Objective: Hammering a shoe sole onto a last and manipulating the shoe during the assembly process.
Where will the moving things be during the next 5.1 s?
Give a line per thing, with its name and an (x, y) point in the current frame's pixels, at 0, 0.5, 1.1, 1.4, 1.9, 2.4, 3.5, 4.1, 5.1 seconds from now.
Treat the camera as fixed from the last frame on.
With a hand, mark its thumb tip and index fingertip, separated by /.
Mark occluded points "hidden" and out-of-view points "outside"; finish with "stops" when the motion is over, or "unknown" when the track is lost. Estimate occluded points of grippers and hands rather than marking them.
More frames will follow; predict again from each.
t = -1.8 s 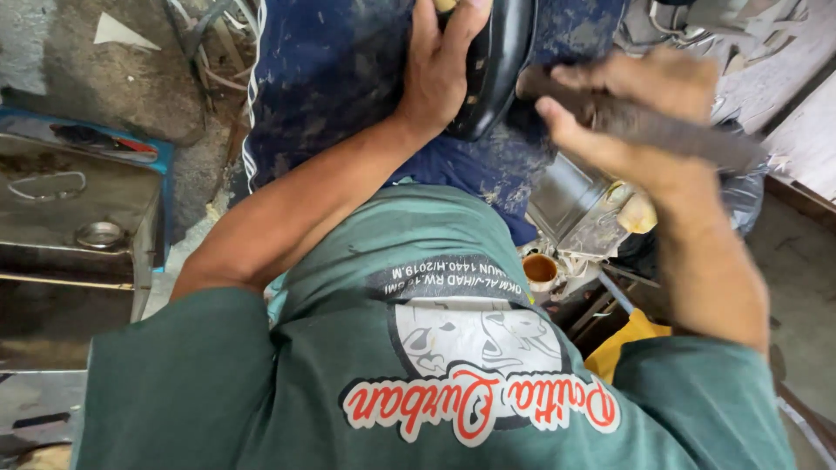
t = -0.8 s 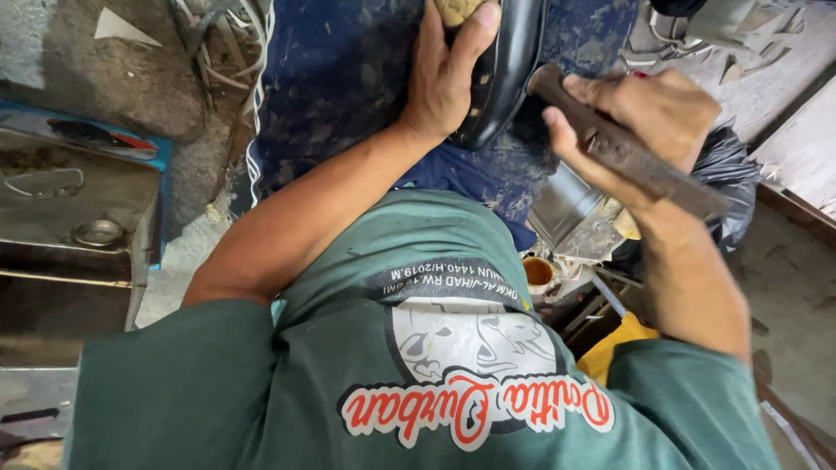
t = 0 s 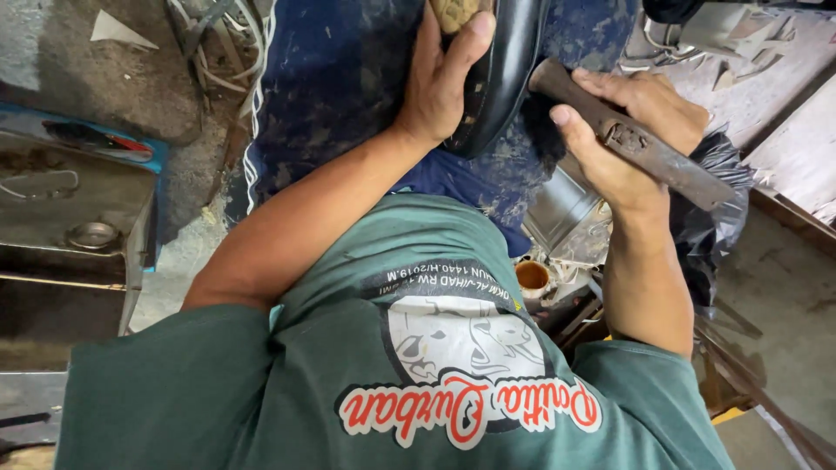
black leather shoe on a wooden last: (498, 63) (500, 60) (510, 57) (508, 67) (506, 64) (514, 56) (489, 79) (481, 82) (473, 93)
rusty cobbler's hammer: (627, 138) (663, 73) (647, 124) (646, 128) (633, 154) (620, 179) (606, 193) (626, 151) (602, 155)
left hand: (480, 30)/outside (480, 37)/outside (484, 41)/outside (486, 51)/(491, 2) (496, 25)/outside outside (465, 47)/outside (464, 50)/(469, 13) (470, 9)/(454, 6)
right hand: (558, 113)/(584, 79) (557, 92)/(580, 69) (579, 95)/(607, 66) (576, 98)/(602, 80) unknown

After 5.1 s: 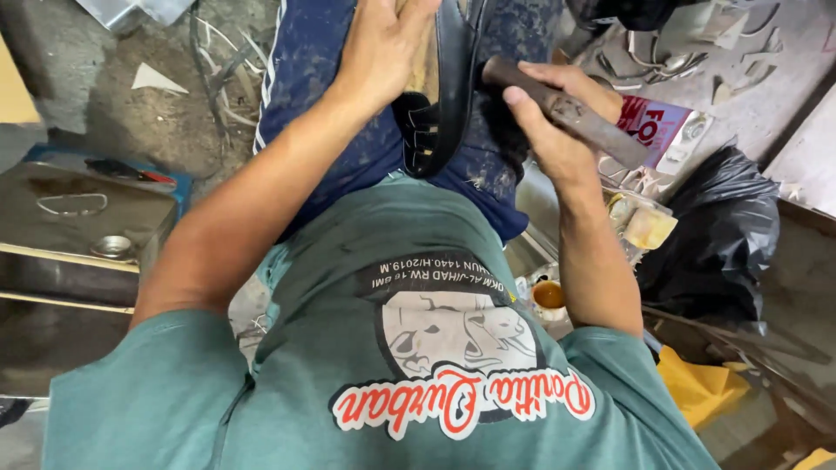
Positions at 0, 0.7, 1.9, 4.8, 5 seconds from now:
rusty cobbler's hammer: (564, 111) (560, 99) (575, 104) (644, 62) (653, 67)
left hand: outside/(424, 4) (423, 2)/outside (444, 15)/outside unknown
right hand: (518, 95)/(530, 72) (496, 96)/(507, 70) (521, 87)/(540, 58) (567, 9)/(598, 11) (566, 28)/(594, 16)

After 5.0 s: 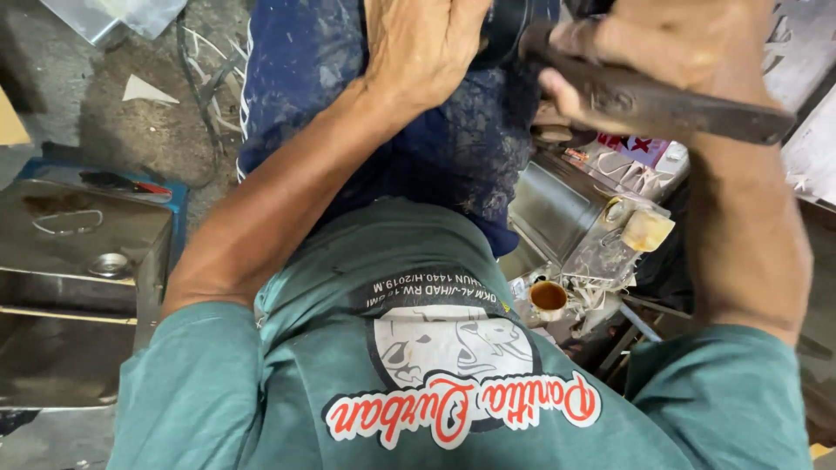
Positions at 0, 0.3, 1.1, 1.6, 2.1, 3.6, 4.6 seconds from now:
black leather shoe on a wooden last: hidden hidden (477, 52) (475, 65) (457, 56) (460, 52) (438, 72)
rusty cobbler's hammer: (637, 101) (601, 135) (588, 142) (581, 144) (676, 120) (554, 132) (570, 136)
right hand: (547, 61)/(574, 50) (534, 94)/(557, 69) (523, 128)/(538, 94) (516, 109)/(539, 100) (588, 116)/(599, 83) (492, 109)/(512, 96) (496, 131)/(513, 110)

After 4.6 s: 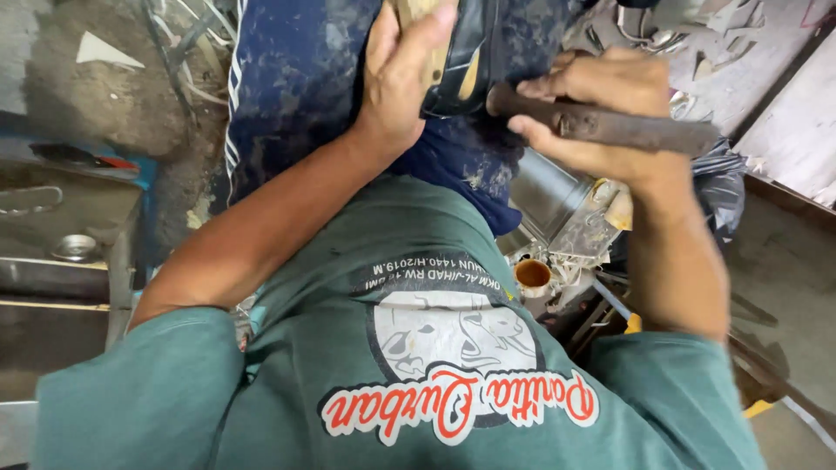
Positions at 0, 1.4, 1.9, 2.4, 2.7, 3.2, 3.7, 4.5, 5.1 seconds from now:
black leather shoe on a wooden last: (457, 47) (455, 45) (435, 93) (435, 104) (432, 106) (432, 104) (437, 101) stops
rusty cobbler's hammer: (594, 124) (594, 14) (566, 157) (538, 174) (541, 151) (544, 149) (531, 167) (552, 137) (564, 127)
left hand: (439, 18)/outside (430, 40)/(443, 8) (440, 42)/outside (418, 33)/outside (426, 41)/outside (425, 35)/outside (430, 40)/outside (432, 42)/outside (439, 46)/(437, 2)
right hand: (515, 115)/(535, 93) (517, 54)/(525, 25) (516, 150)/(526, 124) (484, 151)/(499, 123) (483, 139)/(497, 129) (488, 135)/(502, 108) (486, 128)/(501, 110) (493, 126)/(509, 98) (500, 96)/(531, 99)

